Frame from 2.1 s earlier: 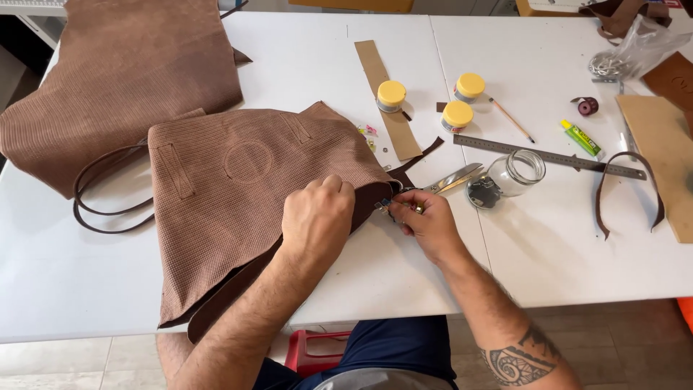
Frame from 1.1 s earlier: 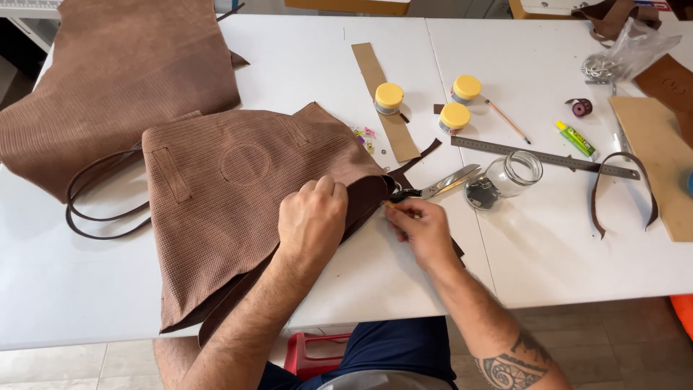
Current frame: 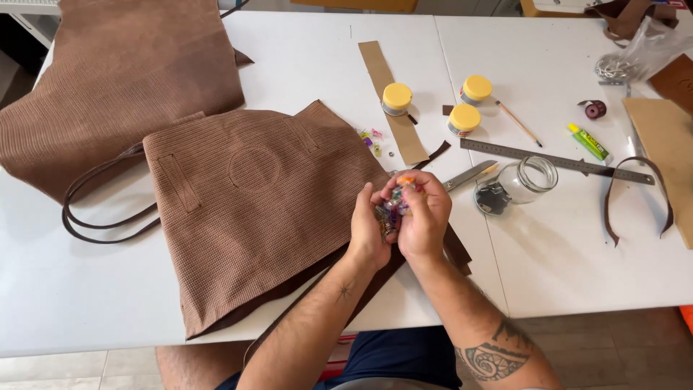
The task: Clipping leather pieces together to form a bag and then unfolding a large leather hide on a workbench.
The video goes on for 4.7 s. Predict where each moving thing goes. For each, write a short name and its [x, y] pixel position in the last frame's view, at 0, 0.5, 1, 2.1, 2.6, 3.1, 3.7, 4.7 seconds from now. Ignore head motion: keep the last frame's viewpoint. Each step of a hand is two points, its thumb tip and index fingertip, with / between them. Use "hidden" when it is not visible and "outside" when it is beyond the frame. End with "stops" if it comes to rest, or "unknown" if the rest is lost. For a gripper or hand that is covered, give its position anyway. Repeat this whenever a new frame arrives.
dark brown rounded leather base panel: [374, 284] [374, 284] [379, 266] [349, 279] [334, 292] [294, 316] [367, 299] [442, 286]
bunch of colorful sewing clips: [392, 209] [376, 206] [366, 198] [397, 135] stops
left hand: [370, 183]/[393, 196] [367, 180]/[382, 183] [357, 176]/[374, 177] [388, 153]/[400, 118] [296, 351]/[308, 326] [183, 382]/[195, 386] [231, 320]/[201, 284] unknown
right hand: [402, 188]/[397, 181] [389, 204]/[371, 170] [365, 303]/[363, 282] [359, 304]/[361, 283] [346, 335]/[357, 294] [396, 285]/[379, 278] [455, 261]/[457, 253] [458, 261]/[459, 260]

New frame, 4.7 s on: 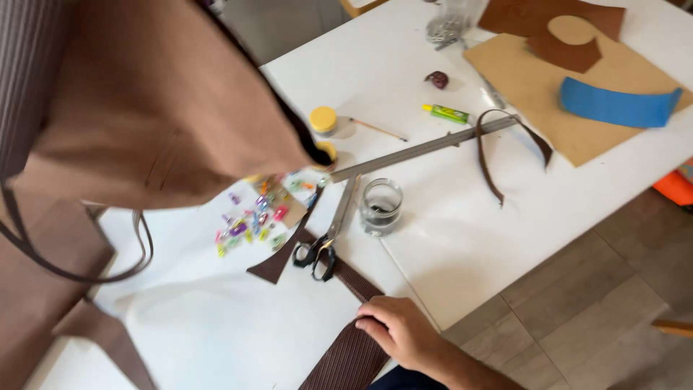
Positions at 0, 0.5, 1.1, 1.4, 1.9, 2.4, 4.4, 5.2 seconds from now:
dark brown rounded leather base panel: [344, 363] [353, 327] [350, 363] [340, 372] [340, 370] [327, 386] [382, 317] [236, 370]
large brown leather hide: [43, 282] [43, 282] [43, 282] [43, 282] [27, 270] outside [113, 378] outside
right hand: [353, 324]/[356, 320] [357, 321]/[364, 321] [366, 328]/[366, 320] [370, 319]/[371, 314] [369, 310]/[369, 304] [363, 314]/[364, 308] [477, 190]/[465, 179] outside

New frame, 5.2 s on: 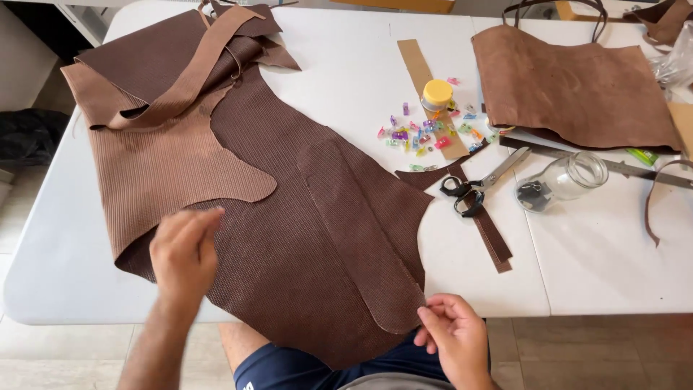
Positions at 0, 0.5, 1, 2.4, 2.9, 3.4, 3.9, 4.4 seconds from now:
dark brown rounded leather base panel: [360, 233] [351, 228] [356, 226] [348, 215] [424, 231] [476, 241] [478, 234] [377, 245]
large brown leather hide: [254, 190] [254, 190] [254, 190] [257, 213] [254, 210] [264, 194] [266, 199] [266, 214]
right hand: [423, 310]/[426, 309] [387, 320]/[385, 274] [386, 342]/[363, 292] [429, 267]/[413, 260] unknown

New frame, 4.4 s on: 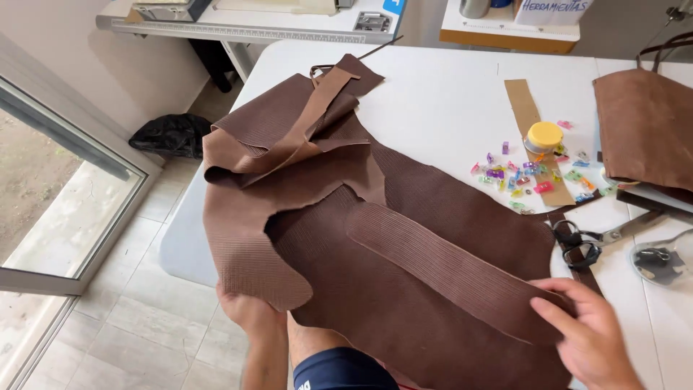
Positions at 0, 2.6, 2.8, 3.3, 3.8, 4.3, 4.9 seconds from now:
dark brown rounded leather base panel: [457, 273] [463, 257] [615, 297] [571, 285] [533, 274] [498, 264] [512, 270]
large brown leather hide: [357, 222] hidden hidden [348, 206] [348, 196] stops
right hand: [539, 301]/[538, 284] [551, 299]/[557, 294] outside unknown

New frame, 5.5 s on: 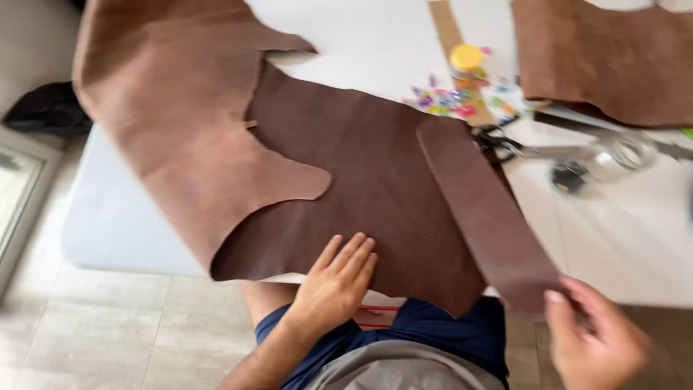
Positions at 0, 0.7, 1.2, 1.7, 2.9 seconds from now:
dark brown rounded leather base panel: [487, 217] [390, 203] [345, 239] [330, 241] [345, 229]
large brown leather hide: [276, 157] [277, 148] [250, 172] [260, 168] [264, 154]
left hand: [364, 275]/[375, 256] [190, 208]/[185, 187] [99, 269]/[100, 262] [111, 240]/[120, 232] [90, 166]/[25, 98]
right hand: [556, 292]/[568, 279] [497, 158]/[500, 132] [429, 215]/[431, 202] [414, 231]/[412, 222] [424, 215]/[424, 209]

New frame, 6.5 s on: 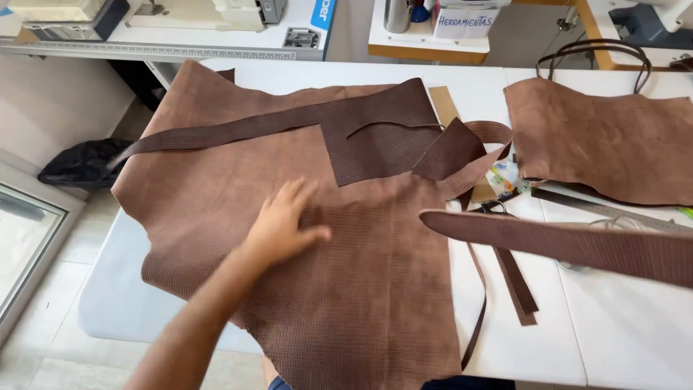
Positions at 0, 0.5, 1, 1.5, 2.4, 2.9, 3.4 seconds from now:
dark brown rounded leather base panel: hidden hidden [569, 179] [369, 205] [315, 264] [300, 270] [278, 265]
large brown leather hide: [309, 200] [297, 189] [297, 189] [297, 189] [314, 193] [312, 196] [304, 199]
left hand: [337, 236]/[324, 185] [344, 220]/[324, 184] [364, 296]/[348, 252] outside/[396, 343] [191, 311]/[182, 281] [192, 311]/[180, 288] [189, 311]/[177, 290]

